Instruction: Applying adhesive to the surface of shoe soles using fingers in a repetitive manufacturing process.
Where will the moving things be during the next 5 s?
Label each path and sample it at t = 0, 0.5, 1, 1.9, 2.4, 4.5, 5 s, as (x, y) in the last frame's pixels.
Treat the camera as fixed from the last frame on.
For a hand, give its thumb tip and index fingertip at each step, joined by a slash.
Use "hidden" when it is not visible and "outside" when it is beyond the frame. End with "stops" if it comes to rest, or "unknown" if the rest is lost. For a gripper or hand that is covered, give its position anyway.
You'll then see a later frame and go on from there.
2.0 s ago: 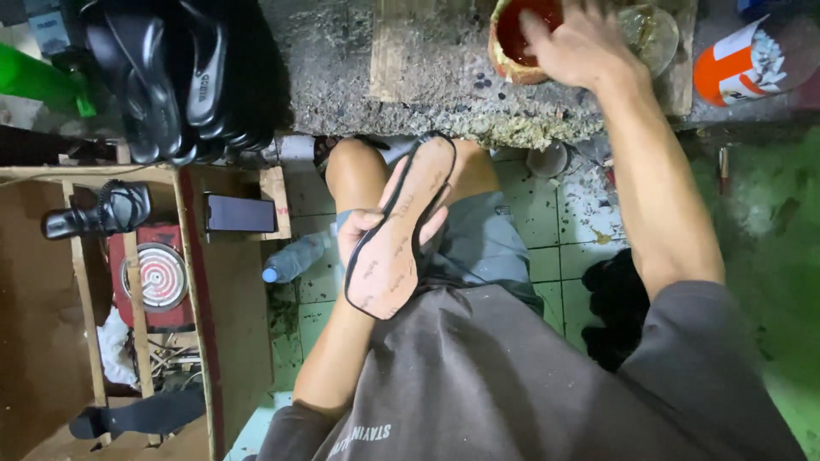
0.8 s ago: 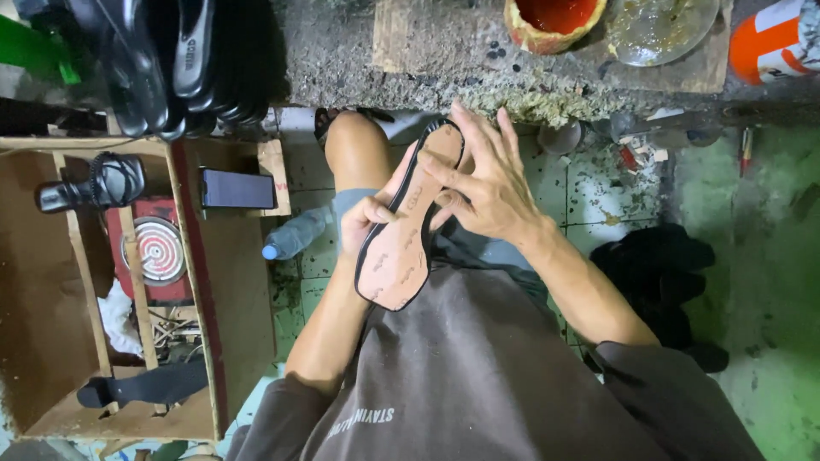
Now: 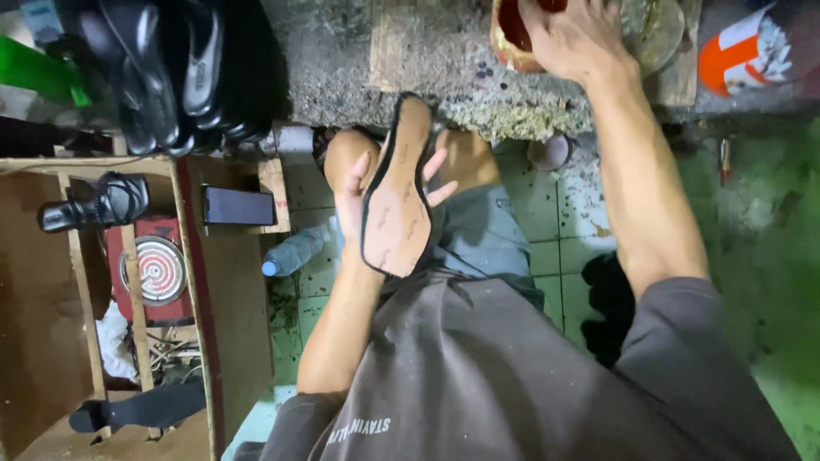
left hand: (367, 160)/(407, 130) (373, 158)/(417, 135) (394, 146)/(435, 129) (405, 141)/(451, 142) (395, 144)/(435, 146) (323, 181)/(325, 180) (234, 85)/(225, 64)
right hand: (523, 6)/outside (469, 212)/(435, 197) (421, 217)/(397, 169) (419, 279)/(384, 257) (418, 259)/(402, 225) outside (448, 219)/(446, 178)

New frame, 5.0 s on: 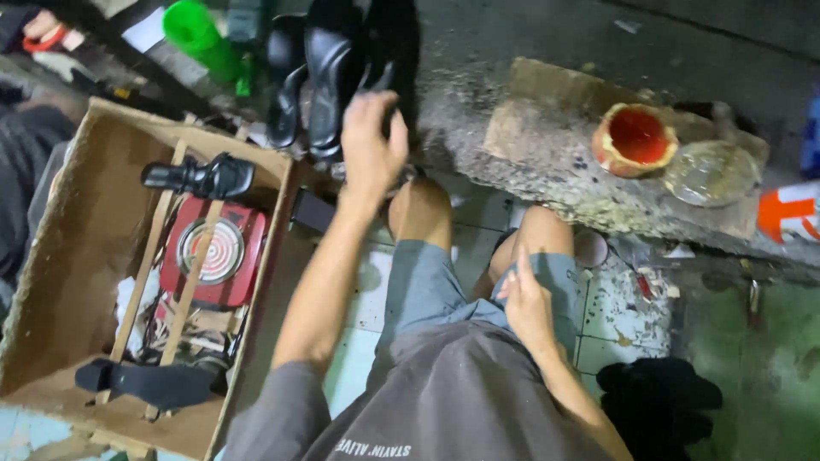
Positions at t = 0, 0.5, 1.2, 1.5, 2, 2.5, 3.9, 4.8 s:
tan shoe sole with black edging: (387, 67) (422, 106) (508, 246) (523, 259) (512, 267) (522, 245) (495, 199) (481, 254)
left hand: (394, 116)/(394, 99) (434, 126)/(415, 65) (492, 264)/(510, 212) (507, 286)/(518, 212) (500, 276)/(518, 218) (496, 203)/(527, 191) (471, 192)/(474, 158) (470, 252)/(501, 209)
right hand: (515, 277)/(522, 241) (616, 209)/(652, 178) (656, 223)/(639, 204) (545, 251)/(564, 205) (541, 265)/(527, 226) (511, 296)/(509, 259) (492, 310)/(519, 249) (653, 178)/(651, 159)

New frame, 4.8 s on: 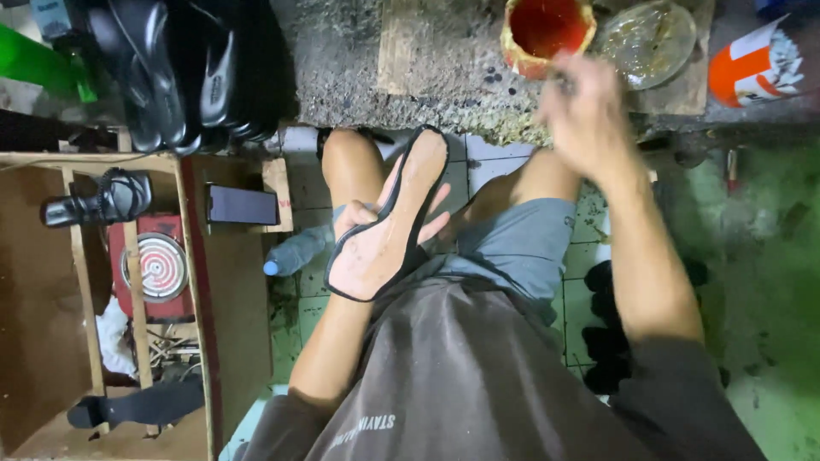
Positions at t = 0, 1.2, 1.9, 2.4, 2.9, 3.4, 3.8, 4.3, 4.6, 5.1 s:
tan shoe sole with black edging: (393, 215) (418, 225) (408, 210) (395, 195) (416, 173) (418, 178) (418, 182) (418, 229) (402, 249) hidden
left hand: (375, 219)/(404, 159) (409, 228)/(434, 163) (395, 174)/(428, 160) (368, 169)/(412, 142) (415, 174)/(425, 133) (409, 151)/(456, 141) (413, 153)/(427, 130) (411, 222)/(426, 174) (403, 219)/(425, 191) (437, 236)/(474, 237)
right hand: (556, 79)/(553, 54) (450, 219)/(432, 179) (452, 174)/(443, 148) (568, 44)/(549, 36) (429, 225)/(424, 188) (419, 251)/(393, 208) (418, 290)/(389, 256) (434, 192)/(443, 147) (452, 256)/(433, 229) outside

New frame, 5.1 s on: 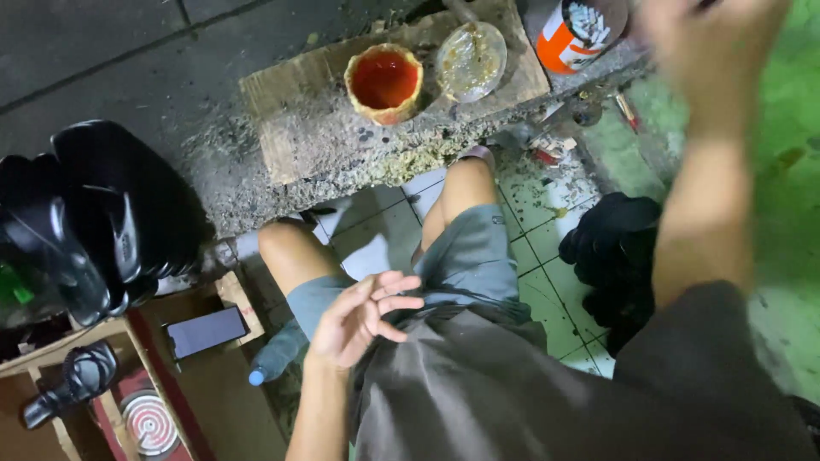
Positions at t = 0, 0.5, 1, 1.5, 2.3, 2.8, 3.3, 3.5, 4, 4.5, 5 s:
tan shoe sole with black edging: hidden hidden (48, 242) (47, 249) (278, 298) (321, 292) (345, 289) (350, 289) (342, 271) (340, 257) (332, 234)
left hand: (365, 289)/(400, 275) (297, 283)/(306, 275) (86, 253)/(53, 245) (82, 268)/(56, 255) (257, 266)/(218, 202) (325, 327)/(305, 247) (350, 328)/(338, 232) (352, 321)/(348, 232) (302, 257)/(342, 222) (295, 239)/(334, 201) (304, 227)/(323, 195)
right hand: (600, 48)/(630, 16) (563, 109)/(566, 105) (431, 256)/(422, 224) (384, 274)/(364, 249) (365, 87)/(389, 32) (410, 120)/(393, 120) (360, 267)/(337, 210) (366, 261)/(340, 218) (361, 293)/(328, 263) (360, 269)/(334, 255) (361, 304)/(342, 277)

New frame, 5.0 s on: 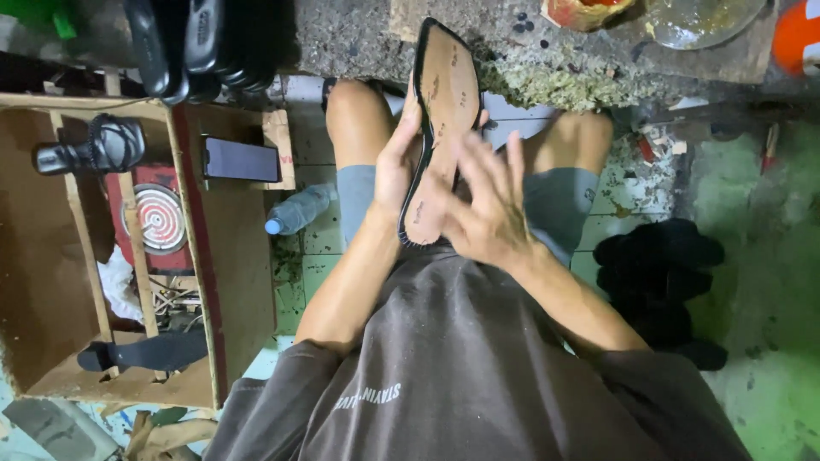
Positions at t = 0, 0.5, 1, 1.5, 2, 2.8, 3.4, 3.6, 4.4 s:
tan shoe sole with black edging: (439, 131) (381, 101) (420, 177) (432, 181) (432, 192) (438, 193) (426, 176) (424, 171) (441, 172)
left hand: (417, 107)/(450, 77) (335, 131)/(344, 77) (388, 161)/(432, 103) (404, 176)/(442, 106) (402, 187)/(438, 107) (427, 199)/(452, 121) (407, 157)/(427, 117) (398, 135)/(439, 107) (429, 148)/(450, 114)
right hand: (436, 223)/(426, 184) (421, 226)/(471, 130) outside (491, 154)/(487, 122) (459, 188)/(451, 139) (486, 141)/(484, 102) outside outside (463, 167)/(462, 116)

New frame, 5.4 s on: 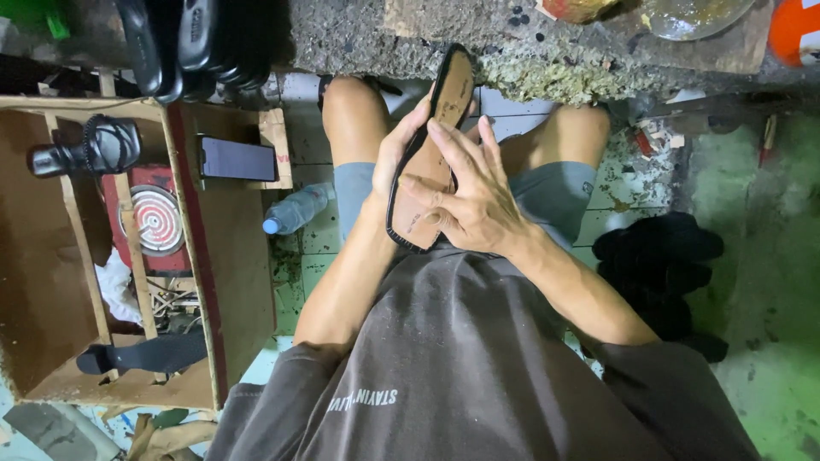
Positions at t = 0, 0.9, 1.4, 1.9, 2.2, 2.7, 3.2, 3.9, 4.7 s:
tan shoe sole with black edging: (430, 151) (430, 159) (434, 226) hidden hidden hidden hidden hidden hidden
tan shoe sole with black edging: (147, 42) (147, 42) (147, 42) (147, 42) (147, 42) outside (327, 138) (354, 196) (453, 158)
orange glue pot with crusted rim: (580, 8) (580, 8) (580, 8) (580, 8) (580, 8) (580, 8) outside outside outside
left hand: (428, 101)/(466, 82) (432, 106)/(474, 119) (488, 158)/(512, 192) (464, 194)/(503, 212) (440, 200)/(455, 181) outside (294, 102)/(358, 74) (289, 172)/(363, 136) (420, 151)/(443, 102)
right hand: (422, 226)/(394, 182) (432, 254)/(409, 214) (509, 208)/(499, 195) outside unknown

